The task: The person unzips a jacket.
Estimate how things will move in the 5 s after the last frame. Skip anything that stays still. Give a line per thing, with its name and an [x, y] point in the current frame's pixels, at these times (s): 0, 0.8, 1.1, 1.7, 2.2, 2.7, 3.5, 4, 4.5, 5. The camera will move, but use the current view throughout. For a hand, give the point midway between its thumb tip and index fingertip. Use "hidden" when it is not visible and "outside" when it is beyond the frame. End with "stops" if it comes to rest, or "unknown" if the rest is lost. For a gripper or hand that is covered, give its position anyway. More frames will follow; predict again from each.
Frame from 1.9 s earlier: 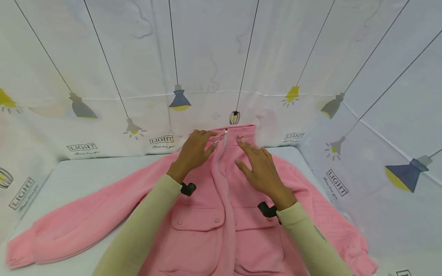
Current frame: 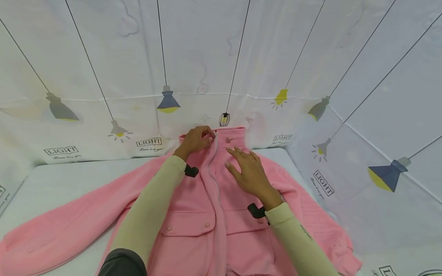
left hand: [218, 138] [223, 140] [224, 141] [221, 140] [218, 137] [212, 132] [203, 125] stops
right hand: [232, 156] [226, 143] [224, 143] [224, 149] [222, 156] [221, 164] [223, 177] [225, 183] [228, 192] [231, 199]

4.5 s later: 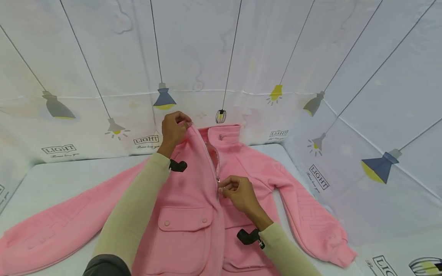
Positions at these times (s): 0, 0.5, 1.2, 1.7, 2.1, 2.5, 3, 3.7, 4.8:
left hand: [196, 121] [196, 121] [195, 120] [195, 119] [194, 119] [193, 119] [192, 119] [191, 119] [187, 118]
right hand: [225, 187] [228, 195] [227, 201] [229, 206] [231, 212] [232, 219] [232, 225] [235, 242] [237, 264]

